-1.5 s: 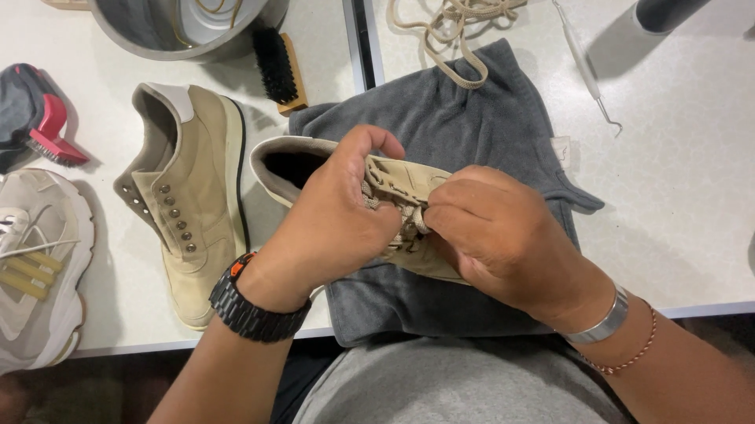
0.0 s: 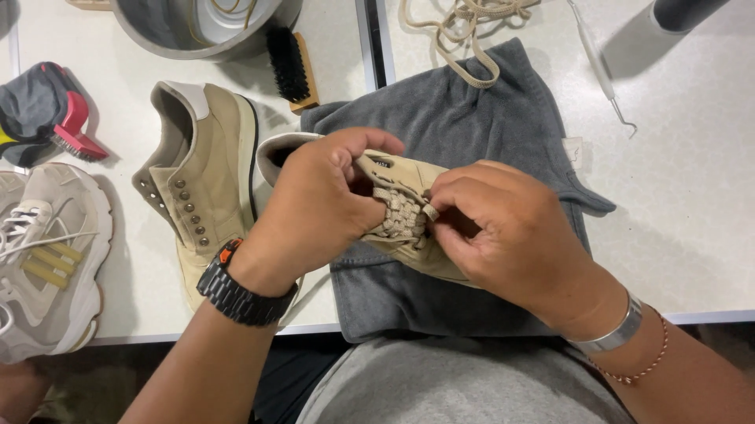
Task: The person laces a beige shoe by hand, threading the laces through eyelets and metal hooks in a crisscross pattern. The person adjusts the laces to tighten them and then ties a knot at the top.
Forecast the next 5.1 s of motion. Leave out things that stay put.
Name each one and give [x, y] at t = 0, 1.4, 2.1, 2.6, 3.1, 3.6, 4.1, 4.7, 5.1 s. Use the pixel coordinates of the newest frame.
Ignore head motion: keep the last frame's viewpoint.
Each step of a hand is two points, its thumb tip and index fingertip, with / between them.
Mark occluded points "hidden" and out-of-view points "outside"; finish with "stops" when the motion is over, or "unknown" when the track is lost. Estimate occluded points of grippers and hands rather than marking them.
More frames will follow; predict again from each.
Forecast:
beige sneaker with woven lacing: [399, 214] [402, 213] [402, 209] [398, 201] [396, 190] [398, 197] stops
left hand: [375, 210]/[404, 158] [363, 201]/[394, 171] [371, 196]/[375, 143] [369, 230]/[392, 172] [375, 228]/[390, 174] [387, 215]/[388, 179] [381, 222]/[380, 167] [383, 225]/[383, 149] [376, 223]/[376, 167]
right hand: [439, 211]/[438, 216] [445, 208]/[439, 214] [446, 214]/[443, 184] [445, 227]/[443, 183] [429, 183]/[413, 181] [429, 197]/[416, 187] [422, 194]/[410, 189] [423, 192]/[408, 184] [423, 193]/[405, 184]

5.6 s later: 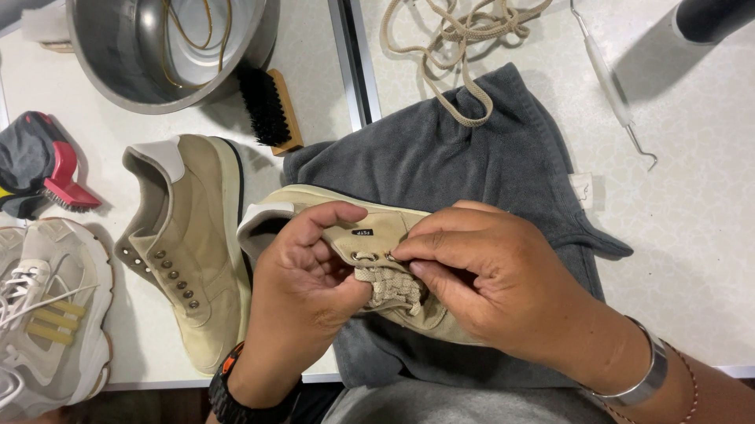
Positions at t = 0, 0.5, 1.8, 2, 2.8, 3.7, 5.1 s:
left hand: [369, 280]/[365, 218] [367, 280]/[365, 222] [369, 293]/[375, 231] [371, 292]/[387, 236] [374, 290]/[379, 247] [366, 289]/[383, 278] [384, 277]/[363, 309]
right hand: [411, 262]/[392, 256] [410, 265]/[386, 257] [443, 283]/[408, 242] [447, 276]/[421, 245] [440, 277]/[423, 262] [431, 266]/[427, 265] [417, 335]/[396, 226]

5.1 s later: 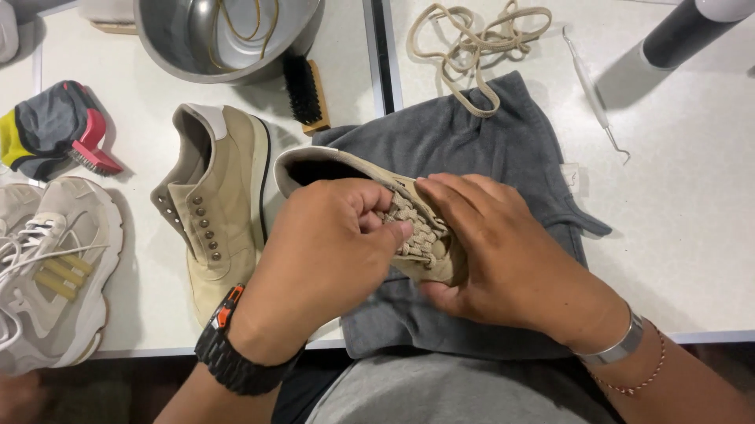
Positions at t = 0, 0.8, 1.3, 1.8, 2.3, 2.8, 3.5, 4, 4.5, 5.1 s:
beige sneaker with woven lacing: [403, 224] [409, 227] [414, 229] [417, 232] [411, 262] [410, 260] [393, 229] [387, 236] [389, 240] [398, 246]
beige flat shoelace: [413, 230] [414, 230] [413, 227] [411, 228] [408, 281] [414, 285] [409, 275] [402, 278] [412, 279] [416, 283]
left hand: [406, 226]/[388, 249] [387, 194]/[392, 219] [434, 244]/[398, 197] [431, 258]/[401, 191] [422, 298]/[418, 256] [400, 286]/[426, 232] [378, 301]/[383, 235] [374, 297]/[382, 232] [394, 295]/[406, 236] [403, 303]/[404, 248]
right hand: [426, 292]/[420, 184] [422, 297]/[426, 176] [420, 295]/[426, 177] [417, 298]/[431, 184] [450, 301]/[459, 258] [457, 269]/[456, 268] [445, 262]/[447, 255] [450, 257]/[444, 266] [439, 251]/[437, 249] [450, 242]/[449, 245]

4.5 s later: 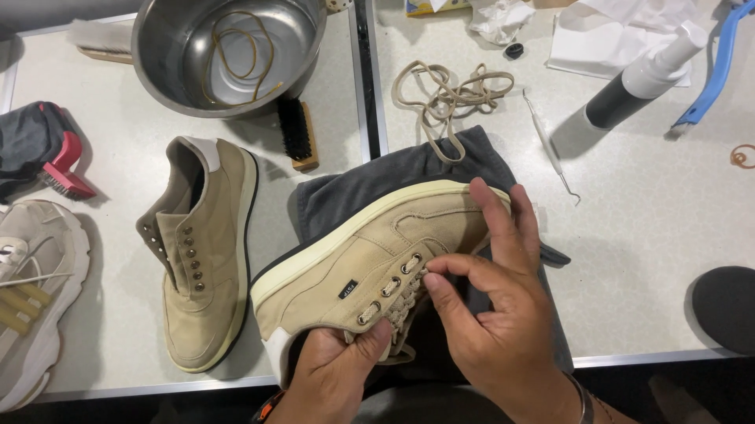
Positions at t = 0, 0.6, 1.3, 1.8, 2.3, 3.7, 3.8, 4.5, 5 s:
beige sneaker with woven lacing: [382, 265] [388, 271] [382, 262] [371, 256] [374, 259] [374, 254] stops
beige flat shoelace: [403, 302] [407, 306] [388, 302] [375, 294] [378, 297] [382, 286] stops
left hand: [388, 317]/[396, 261] [393, 325]/[391, 274] [366, 324]/[368, 270] [351, 307]/[331, 332] [346, 316]/[323, 338] [383, 288]/[390, 261] [393, 300]/[392, 266] [383, 301]/[386, 271] [379, 325]/[374, 279]
right hand: [428, 275]/[426, 273] [437, 267]/[437, 270] [418, 276]/[410, 266] [403, 282]/[417, 279] [405, 287]/[396, 271] [412, 277]/[402, 276] [415, 275]/[403, 273] [408, 281]/[400, 282] [409, 275]/[405, 292]

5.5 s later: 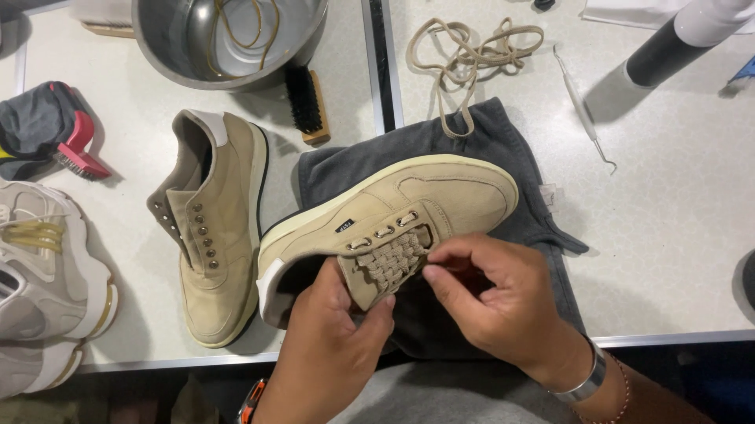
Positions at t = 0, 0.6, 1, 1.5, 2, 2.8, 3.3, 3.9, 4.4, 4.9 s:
beige sneaker with woven lacing: [387, 226] [389, 225] [388, 223] [387, 223] [385, 223] [389, 56] [392, 58] [396, 113] [384, 132] [390, 134]
beige flat shoelace: [394, 258] [394, 255] [394, 254] [393, 252] [391, 253] [401, 126] [408, 129] [399, 187] [389, 201] [396, 202]
left hand: [392, 296]/[387, 255] [391, 301]/[403, 246] [383, 303]/[397, 236] [382, 307]/[399, 247] [363, 241]/[387, 232] [395, 173]/[370, 99] [386, 198]/[412, 156] [422, 238]/[368, 144] [412, 257]/[357, 168] [421, 243]/[377, 173]
right hand: [426, 268]/[431, 261] [394, 290]/[403, 305] [377, 319]/[385, 336] [389, 318]/[398, 329] [379, 321]/[394, 336] [458, 190]/[457, 189] [457, 196]/[456, 204] [492, 290]/[476, 305] [648, 300]/[624, 334] outside

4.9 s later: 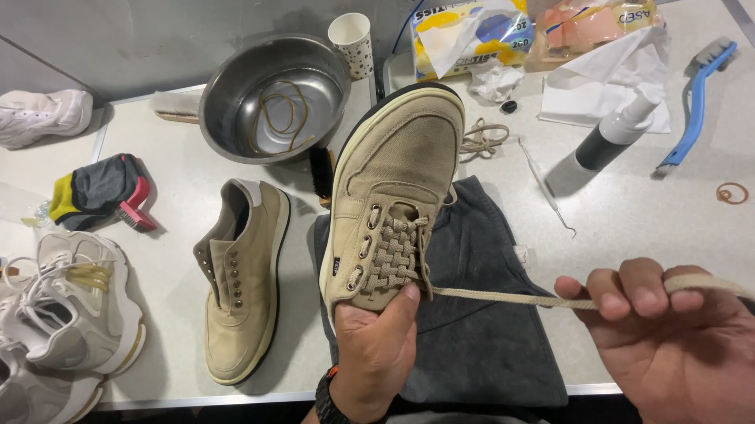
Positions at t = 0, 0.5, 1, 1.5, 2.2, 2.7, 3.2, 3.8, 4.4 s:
beige sneaker with woven lacing: [390, 203] [386, 206] [384, 208] [394, 213] [399, 221] [403, 226] [401, 222] [414, 238] [392, 222]
beige flat shoelace: [394, 253] [392, 254] [390, 255] [397, 262] [403, 268] [407, 272] [405, 269] [423, 276] [395, 266]
left hand: [414, 286]/[380, 231] [412, 281]/[379, 233] [411, 283]/[384, 237] [418, 294]/[397, 251] [423, 292]/[402, 250] [424, 292]/[401, 249] [422, 292]/[388, 240] [428, 292]/[406, 250] [412, 292]/[372, 234]
right hand: [691, 298]/[689, 314] [627, 295]/[634, 271] [615, 295]/[622, 276] [470, 303]/[460, 288] [459, 306]/[455, 292] [440, 301]/[444, 304] [440, 318]/[437, 302] [444, 309]/[464, 338] [432, 325]/[446, 307]

